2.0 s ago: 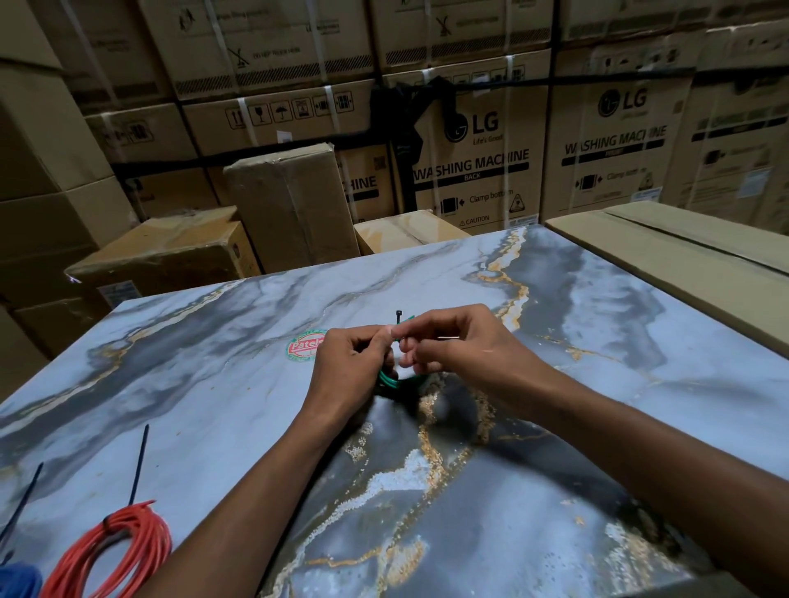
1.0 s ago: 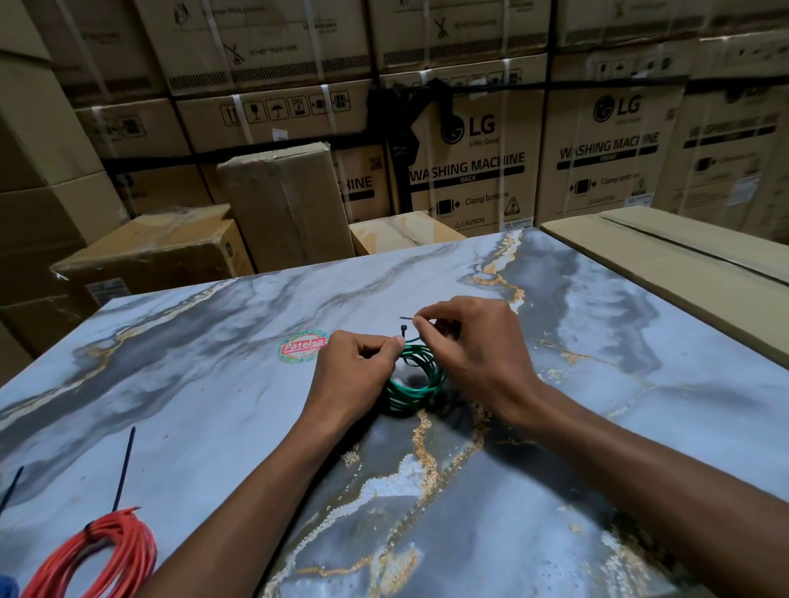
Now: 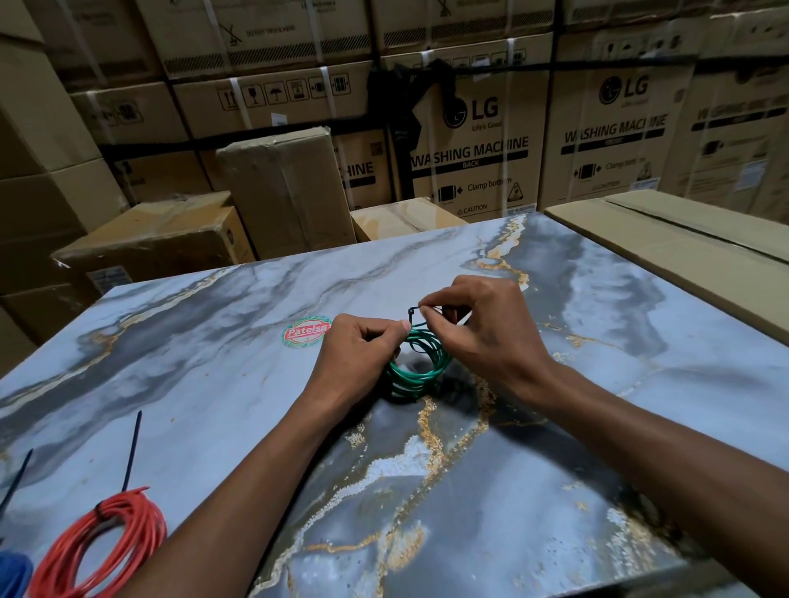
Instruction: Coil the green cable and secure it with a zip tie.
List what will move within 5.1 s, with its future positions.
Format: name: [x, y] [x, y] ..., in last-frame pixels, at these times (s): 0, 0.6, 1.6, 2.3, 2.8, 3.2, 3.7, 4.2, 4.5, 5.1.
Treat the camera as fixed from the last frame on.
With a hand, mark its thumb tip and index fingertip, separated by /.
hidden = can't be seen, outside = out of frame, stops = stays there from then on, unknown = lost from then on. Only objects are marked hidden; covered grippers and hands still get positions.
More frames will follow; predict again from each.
green cable coil: [417, 360] [418, 361] [414, 373] [409, 369] [396, 358] [395, 361] [395, 364] [404, 360] [409, 360] [410, 350]
left hand: [406, 319]/[404, 349] [409, 319]/[406, 351] [410, 328]/[407, 347] [407, 324]/[415, 327] [390, 315]/[400, 323] [398, 320]/[406, 319] [402, 322]/[412, 323] [398, 314]/[413, 311] [403, 318]/[420, 327] [398, 308]/[412, 317]
right hand: [429, 306]/[419, 301] [429, 306]/[419, 306] [422, 315]/[427, 316] [430, 314]/[417, 301] [421, 320]/[413, 312] [424, 322]/[416, 321] [415, 322]/[416, 305] [422, 294]/[415, 303] [430, 292]/[428, 305] [447, 277]/[443, 288]

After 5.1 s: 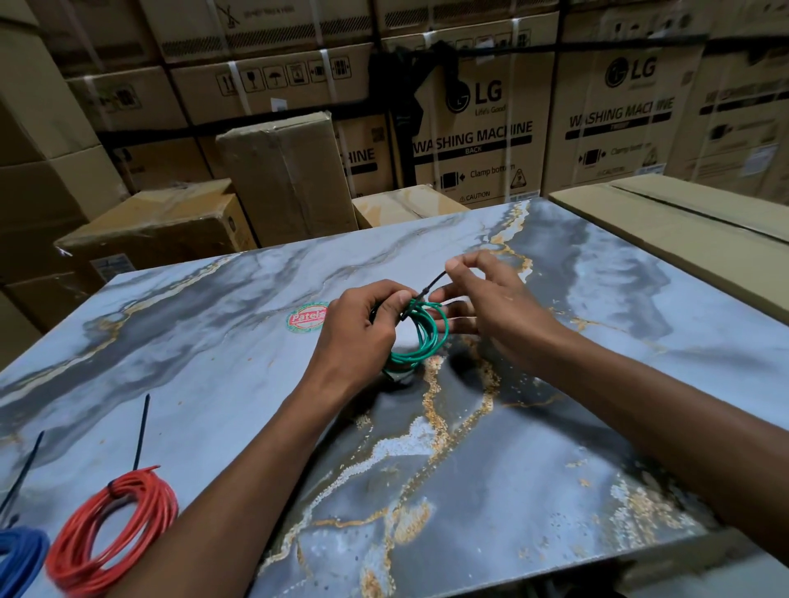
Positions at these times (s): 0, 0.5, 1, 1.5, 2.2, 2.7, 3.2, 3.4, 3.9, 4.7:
green cable coil: [414, 333] [386, 309] [391, 304] [399, 300] [432, 341] [411, 343] [415, 346] [413, 338] [424, 345] [434, 344]
black zip tie: [427, 290] [380, 269] [388, 255] [390, 254] [440, 282] [423, 288] [442, 281] [428, 258] [443, 261] [450, 269]
left hand: [402, 291]/[416, 300] [363, 275]/[385, 279] [369, 267]/[384, 265] [370, 266]/[384, 265] [418, 298]/[432, 305] [406, 301]/[410, 330] [407, 299]/[420, 318] [404, 297]/[417, 320] [419, 306]/[428, 324] [423, 303]/[422, 332]
right hand: [451, 259]/[447, 271] [383, 354]/[379, 328] [396, 333]/[392, 324] [392, 329]/[396, 322] [443, 259]/[432, 278] [426, 279]/[417, 299] [416, 293]/[418, 291] [416, 303]/[412, 301] [435, 287]/[434, 284] [442, 293]/[438, 296]

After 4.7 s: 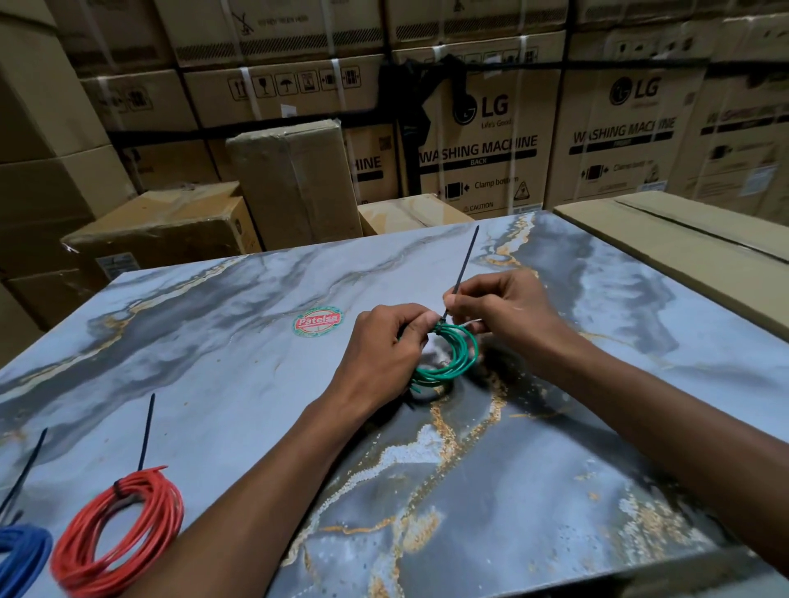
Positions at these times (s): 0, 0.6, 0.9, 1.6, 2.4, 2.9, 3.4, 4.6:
green cable coil: [443, 353] [440, 360] [442, 353] [447, 359] [397, 332] [405, 330] [406, 316] [423, 323]
black zip tie: [460, 279] [455, 274] [456, 276] [450, 276] [384, 270] [387, 269] [392, 247] [418, 242]
left hand: [433, 311]/[431, 340] [433, 323]/[438, 346] [431, 313]/[431, 349] [450, 321]/[453, 325] [392, 290]/[401, 304] [385, 286]/[403, 308] [373, 281]/[403, 288] [402, 291]/[419, 293]
right hand: [450, 302]/[447, 304] [443, 305]/[438, 302] [449, 293]/[448, 301] [443, 297]/[447, 301] [426, 327]/[426, 314] [403, 365]/[422, 312] [392, 347]/[409, 281] [398, 352]/[404, 285]

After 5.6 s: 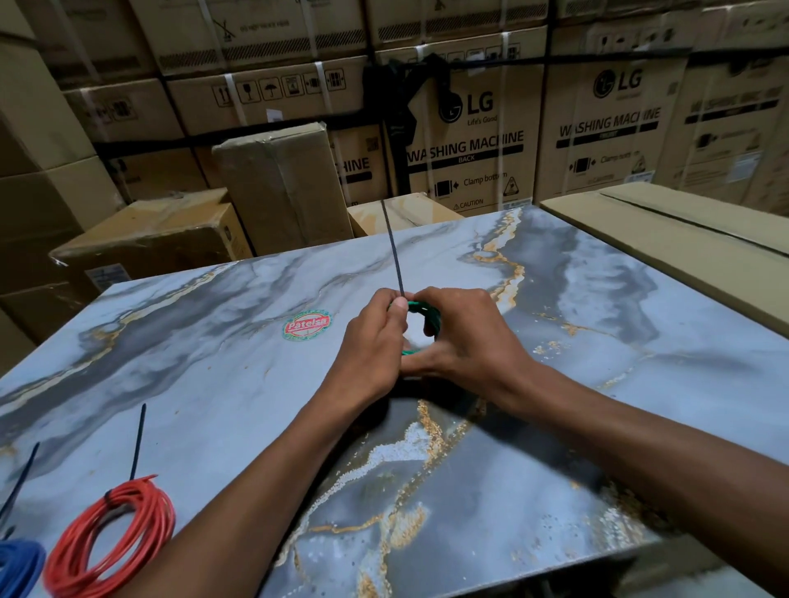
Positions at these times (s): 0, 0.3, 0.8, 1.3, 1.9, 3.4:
green cable coil: [414, 327] [391, 333] [411, 356] [412, 365] [376, 336] [227, 551]
black zip tie: [394, 250] [387, 261] [436, 262] [429, 273] [378, 263] [216, 448]
left hand: [401, 295]/[417, 302] [380, 290]/[394, 302] [419, 304]/[420, 332] [418, 326]/[421, 337] [376, 304]/[380, 310] [198, 425]/[215, 436]
right hand: [385, 355]/[400, 302] [397, 325]/[389, 303] [419, 292]/[417, 297] [426, 294]/[428, 298] [383, 333]/[383, 324] [199, 563]/[212, 539]

